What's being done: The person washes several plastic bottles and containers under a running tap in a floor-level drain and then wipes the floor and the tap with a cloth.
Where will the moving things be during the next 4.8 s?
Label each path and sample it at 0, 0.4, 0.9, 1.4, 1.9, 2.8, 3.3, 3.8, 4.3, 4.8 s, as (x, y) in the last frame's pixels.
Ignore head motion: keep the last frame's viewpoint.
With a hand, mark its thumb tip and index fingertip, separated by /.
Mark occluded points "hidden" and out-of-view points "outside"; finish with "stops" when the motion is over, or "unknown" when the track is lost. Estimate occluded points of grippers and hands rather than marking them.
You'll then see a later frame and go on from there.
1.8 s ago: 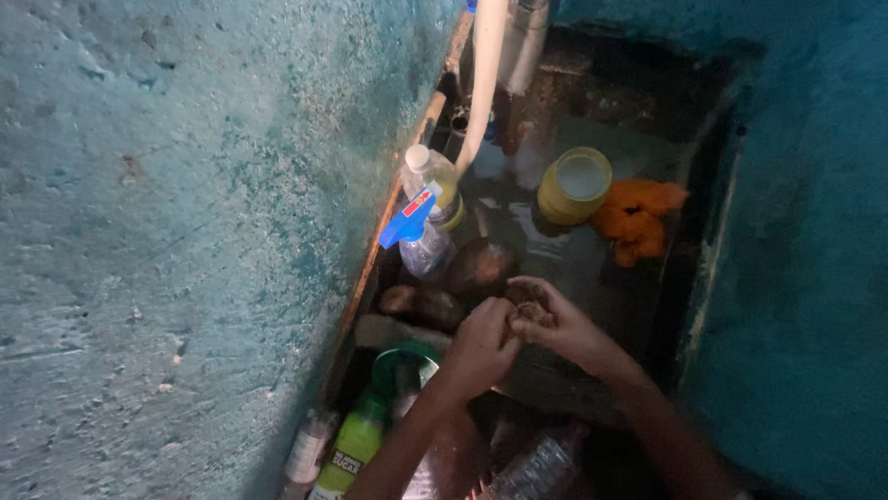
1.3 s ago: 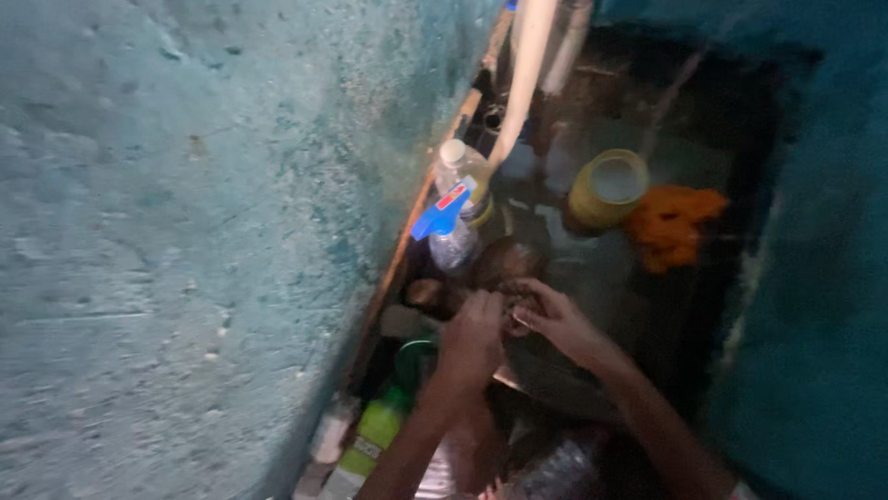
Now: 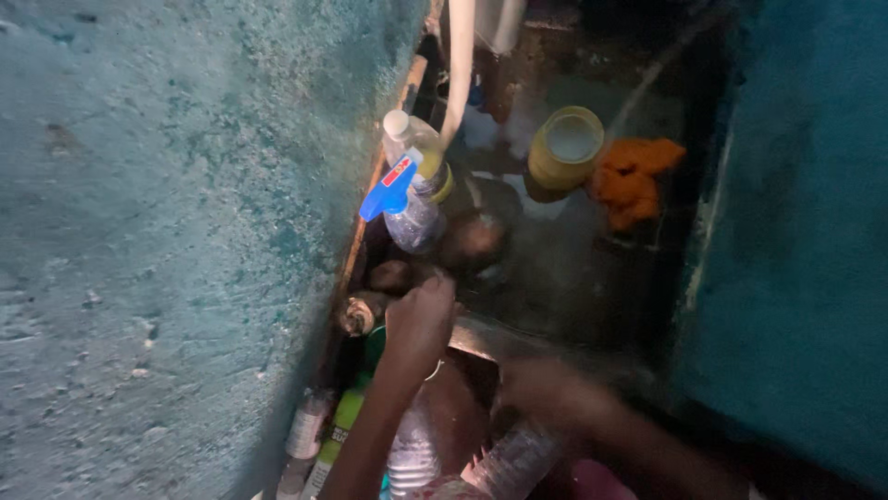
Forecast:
clear plastic bottle with pink cap: (513, 458) (492, 476) outside outside hidden hidden hidden hidden hidden hidden
yellow plastic jar: (566, 147) (566, 147) (566, 147) (566, 147) (566, 147) (566, 147) (573, 115) (577, 103) (542, 77) (544, 80)
orange cloth: (633, 178) (633, 178) (633, 178) (633, 178) (633, 178) (633, 178) (623, 142) (640, 96) outside outside
left hand: (456, 309)/(445, 291) (436, 305)/(419, 294) (300, 318)/(300, 309) (356, 311)/(342, 302) (489, 238)/(479, 231) (538, 201)/(523, 184) (578, 144)/(575, 89) (583, 125)/(584, 97) (557, 100)/(546, 61) (550, 102)/(552, 70)
right hand: (516, 411)/(508, 403) (537, 448)/(510, 425) (428, 406)/(371, 370) (374, 470)/(315, 451) (699, 69)/(705, 49) (603, 79)/(611, 74) (577, 168)/(600, 144) (604, 120)/(629, 93) (634, 37)/(677, 27) (584, 54)/(595, 37)

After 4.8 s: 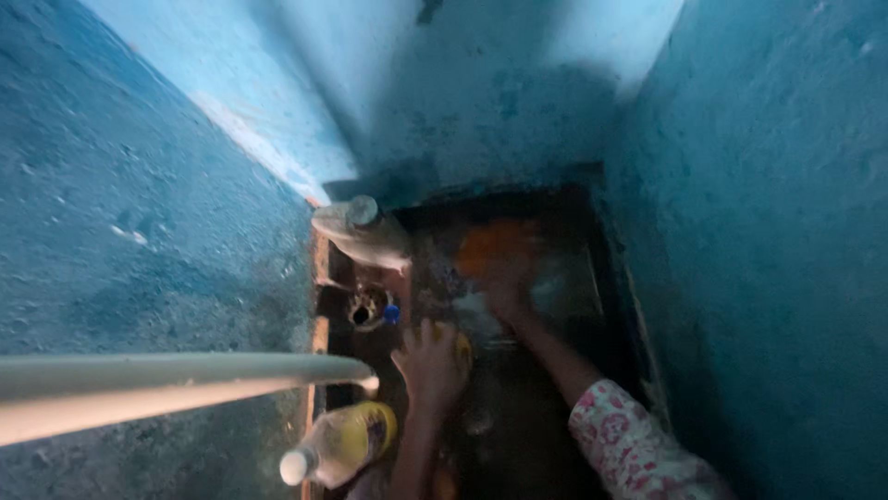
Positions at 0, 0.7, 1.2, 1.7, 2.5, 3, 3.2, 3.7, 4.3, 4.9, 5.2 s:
yellow plastic jar: (444, 353) (424, 349) (424, 348) (422, 347) (422, 353) (422, 356) (420, 357) (420, 362) (420, 382) (412, 367) (405, 357)
orange cloth: (495, 249) (524, 218) (481, 236) (463, 250) (530, 186) (480, 305) stops
grey plastic jerry can: (364, 233) (364, 233) (364, 233) (364, 233) (364, 233) (344, 228) (344, 233) (514, 200) (542, 216) stops
blue bottle cap: (391, 315) (391, 315) (391, 315) (391, 315) (391, 315) (391, 315) (391, 315) (391, 315) (391, 315) (375, 305) (320, 209)
left hand: (462, 361)/(450, 329) (392, 344)/(397, 327) (396, 346)/(398, 329) (396, 347)/(397, 331) (397, 349)/(398, 334) (396, 349)/(396, 335) (396, 347)/(394, 335) (400, 348)/(398, 335) (435, 397)/(384, 348) (427, 382)/(386, 340) (434, 376)/(383, 337)
right hand: (480, 267)/(484, 247) (500, 230)/(516, 206) (475, 258)/(476, 236) (482, 247)/(477, 233) (510, 205)/(510, 185) (366, 267)/(375, 205) (358, 255)/(369, 209) (514, 232)/(552, 189) (528, 274)/(535, 285) (380, 313)/(365, 305) (314, 229)/(301, 210)

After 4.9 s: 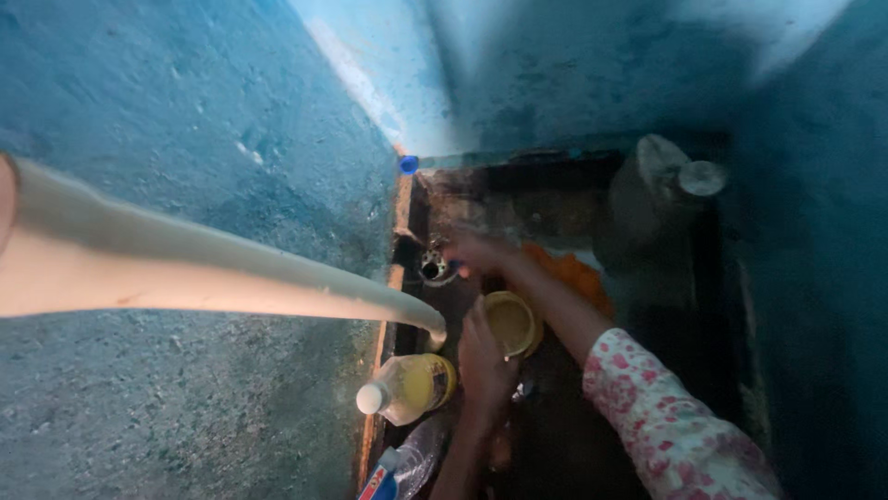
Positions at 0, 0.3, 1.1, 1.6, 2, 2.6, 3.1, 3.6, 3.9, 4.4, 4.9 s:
yellow plastic jar: (508, 325) (504, 317) (509, 325) (518, 334) (506, 348) stops
orange cloth: (572, 279) (572, 279) (572, 279) (572, 279) (572, 279) (572, 279) (572, 279) (572, 279) (572, 279) (572, 279) (548, 293)
blue bottle cap: (455, 264) (418, 158) (496, 200) (587, 321) (663, 475) outside outside outside hidden hidden hidden
blue bottle cap: (408, 164) (403, 166) (476, 197) (594, 335) outside outside outside outside hidden hidden hidden
left hand: (513, 345)/(479, 295) (522, 340)/(475, 291) (510, 356)/(475, 296) (518, 340)/(495, 307) (648, 423)/(652, 380) outside outside outside outside (595, 484)/(598, 467) (554, 448)/(552, 428)
right hand: (463, 271)/(450, 261) (416, 175)/(405, 155) (493, 182)/(488, 188) (575, 334)/(576, 326) outside/(675, 478) outside outside outside outside outside (575, 349)/(573, 323)

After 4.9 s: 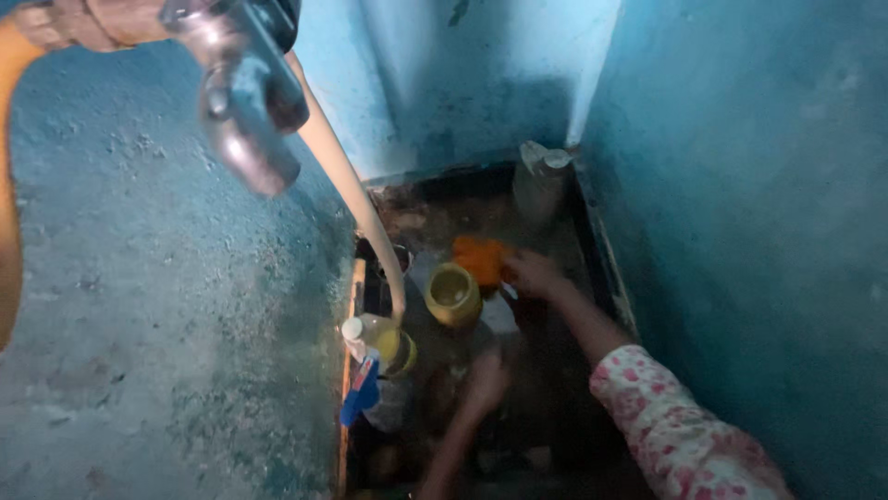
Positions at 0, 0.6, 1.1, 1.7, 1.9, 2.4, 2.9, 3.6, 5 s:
orange cloth: (484, 260) (509, 240) (506, 244) (505, 241) (499, 245) (513, 243) (503, 255) (475, 198) (399, 223)
left hand: (507, 363)/(503, 352) (491, 330)/(473, 306) (474, 300)/(446, 256) (502, 343)/(492, 341) (514, 401)/(504, 390) (495, 467)/(481, 435) (500, 380)/(490, 340) (476, 291)/(450, 263) (478, 283)/(449, 254)
right hand: (508, 282)/(504, 265) (503, 274)/(505, 252) (510, 265)/(507, 246) (510, 260)/(508, 238) (507, 262)/(501, 241) (510, 260)/(507, 239) (508, 260)/(503, 246) (494, 209)/(473, 190) (410, 215)/(400, 202)

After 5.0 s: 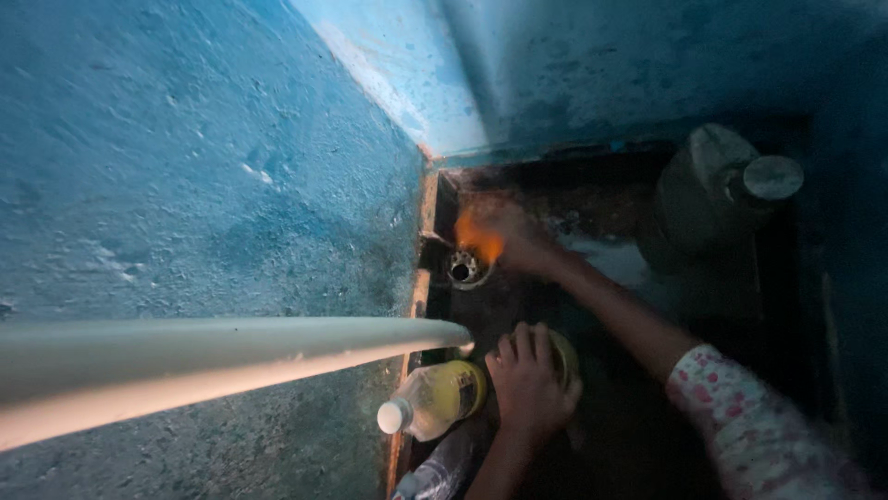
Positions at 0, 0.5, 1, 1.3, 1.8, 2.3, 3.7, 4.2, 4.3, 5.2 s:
orange cloth: (480, 233) (477, 226) (496, 232) (479, 248) (478, 201) (518, 171) (506, 272) (510, 246) (504, 233) (540, 270)
right hand: (494, 232)/(482, 213) (489, 232)/(482, 202) (492, 222)/(482, 223) (489, 248)/(472, 236) (496, 216)/(490, 195) (528, 176)/(531, 175) (490, 288)/(474, 272) (487, 262)/(486, 255) (475, 254)/(473, 249) (502, 278)/(501, 269)

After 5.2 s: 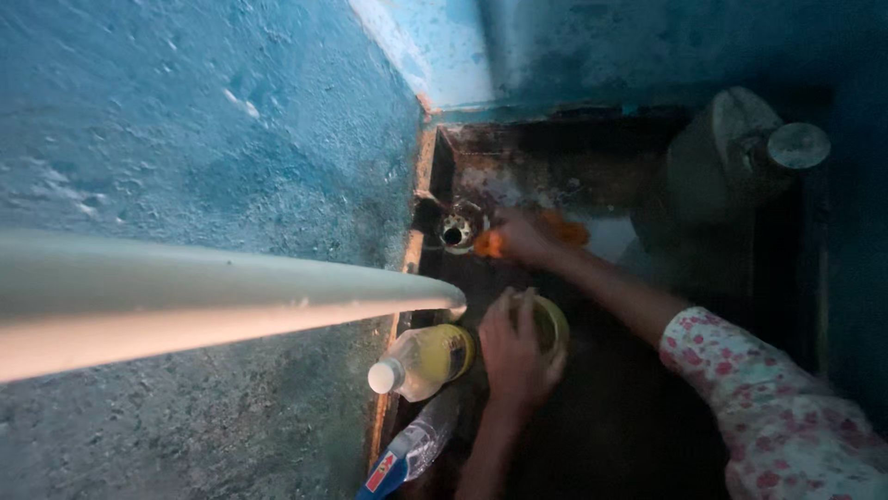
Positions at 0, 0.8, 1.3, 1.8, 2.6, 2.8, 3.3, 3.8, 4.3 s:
yellow plastic jar: (536, 328) (536, 343) (543, 356) (545, 354) (544, 356) (547, 352) (547, 357) (546, 345) (549, 342)
orange cloth: (530, 235) (539, 210) (502, 245) (534, 257) (592, 195) (547, 208) (507, 190) (507, 196) (549, 222)
left hand: (561, 350)/(528, 292) (556, 367)/(498, 333) (565, 384)/(507, 342) (568, 380)/(511, 336) (570, 383)/(506, 333) (571, 378)/(511, 328) (572, 376)/(523, 328) (566, 367)/(520, 320) (575, 366)/(513, 311)
right hand: (491, 242)/(492, 234) (505, 209)/(503, 193) (466, 249)/(461, 243) (495, 273)/(495, 272) (554, 194)/(566, 183) (522, 202)/(520, 188) (468, 190)/(468, 182) (478, 201)/(469, 193) (519, 226)/(515, 220)

